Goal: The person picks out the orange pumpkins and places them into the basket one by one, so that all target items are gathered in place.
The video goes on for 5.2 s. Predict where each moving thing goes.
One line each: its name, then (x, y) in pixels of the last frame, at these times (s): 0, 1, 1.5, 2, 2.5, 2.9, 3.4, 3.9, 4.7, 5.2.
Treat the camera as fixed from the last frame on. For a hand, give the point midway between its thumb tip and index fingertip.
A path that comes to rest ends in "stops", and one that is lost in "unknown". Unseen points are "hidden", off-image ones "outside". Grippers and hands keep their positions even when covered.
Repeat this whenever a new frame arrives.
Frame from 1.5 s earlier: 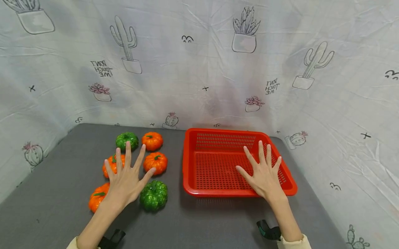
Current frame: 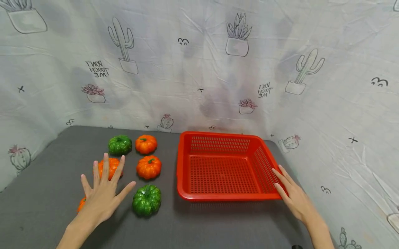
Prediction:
orange pumpkin: (82, 205) (82, 205) (82, 205) (82, 205) (97, 205) (97, 205) (99, 205) (99, 206) (129, 178) (170, 161)
left hand: (125, 171) (84, 191) (91, 200) (94, 202) (96, 202) (101, 203) (103, 205) (104, 203) (139, 175) (175, 157)

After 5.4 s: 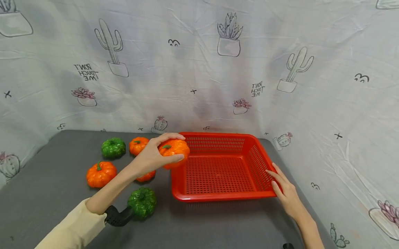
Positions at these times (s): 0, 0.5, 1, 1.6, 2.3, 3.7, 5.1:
orange pumpkin: (173, 153) (206, 139) (236, 134) (247, 139) (242, 151) (240, 159) (239, 159)
left hand: (182, 148) (214, 135) (244, 131) (253, 139) (247, 151) (242, 157) (240, 148)

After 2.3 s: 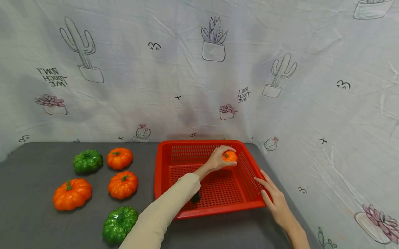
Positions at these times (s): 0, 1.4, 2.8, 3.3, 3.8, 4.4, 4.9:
orange pumpkin: (229, 158) (227, 167) stops
left hand: (234, 159) (230, 164) (228, 155) (203, 136) (152, 174) (83, 178) (72, 164)

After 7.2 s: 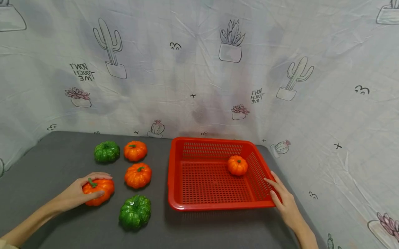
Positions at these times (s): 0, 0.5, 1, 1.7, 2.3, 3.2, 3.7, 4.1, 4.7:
orange pumpkin: (98, 191) (99, 189) (96, 187) (111, 176) (140, 173) (191, 151) (224, 140) (241, 140) (246, 161)
left hand: (103, 186) (105, 187) (102, 180) (118, 166) (148, 163) (199, 147) (232, 135) (248, 138) (254, 163)

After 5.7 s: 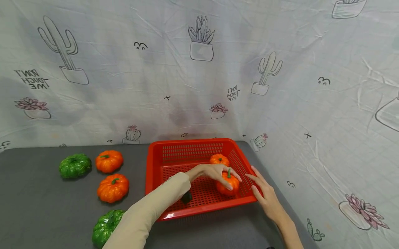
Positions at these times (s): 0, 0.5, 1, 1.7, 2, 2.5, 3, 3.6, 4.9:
left hand: (235, 186) (234, 195) (232, 197) (232, 191) (233, 191) (231, 189) (233, 189) (231, 174) (121, 175)

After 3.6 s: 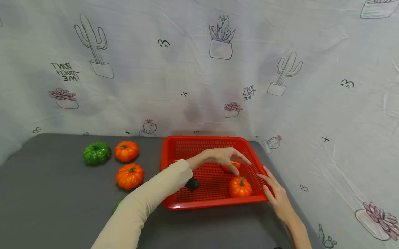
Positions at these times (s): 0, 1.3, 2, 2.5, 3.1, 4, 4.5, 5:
orange pumpkin: (130, 176) (130, 176) (130, 176) (130, 176) (130, 177) (129, 172) (125, 166) (134, 160)
left hand: (244, 171) (141, 164) (131, 167) (131, 169) (133, 175) (133, 170) (128, 163) (139, 157)

